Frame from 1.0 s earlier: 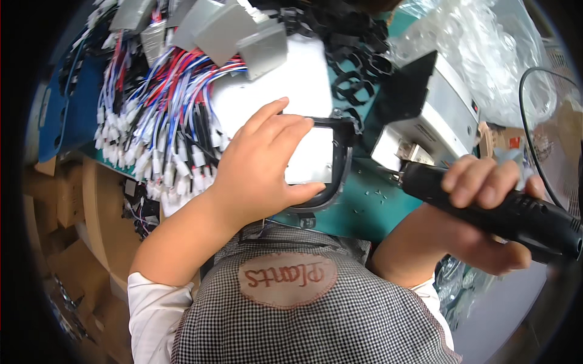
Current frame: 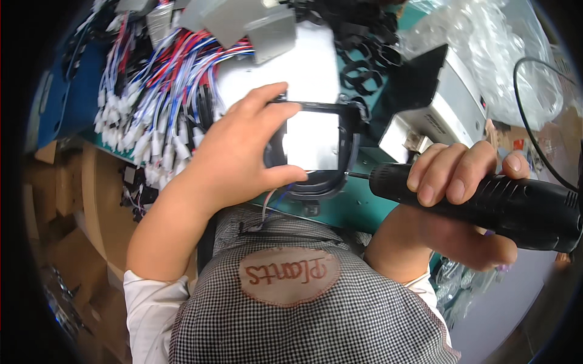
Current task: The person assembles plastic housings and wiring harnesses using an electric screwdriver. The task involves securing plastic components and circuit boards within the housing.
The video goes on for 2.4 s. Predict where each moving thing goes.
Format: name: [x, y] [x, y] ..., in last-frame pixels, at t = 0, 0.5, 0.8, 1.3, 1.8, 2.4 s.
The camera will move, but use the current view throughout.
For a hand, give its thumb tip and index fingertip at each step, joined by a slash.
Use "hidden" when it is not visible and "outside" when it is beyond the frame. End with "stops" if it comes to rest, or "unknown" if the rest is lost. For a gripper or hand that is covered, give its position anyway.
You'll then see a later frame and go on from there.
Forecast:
black electric screwdriver: [478, 202] [413, 151] [380, 198] [449, 191] [473, 198] [460, 181]
black plastic housing with silver panel and wires: [311, 147] [312, 134] [310, 132] [304, 142] [121, 200] hidden
left hand: [294, 170]/[292, 108] [294, 167]/[296, 109] [294, 168]/[293, 113] [286, 174]/[279, 109] [112, 210]/[119, 207] [79, 99]/[78, 85]
right hand: [498, 281]/[524, 154] [433, 274]/[426, 64] [322, 278]/[319, 113] [484, 291]/[501, 110] [521, 263]/[529, 149] [472, 225]/[468, 138]

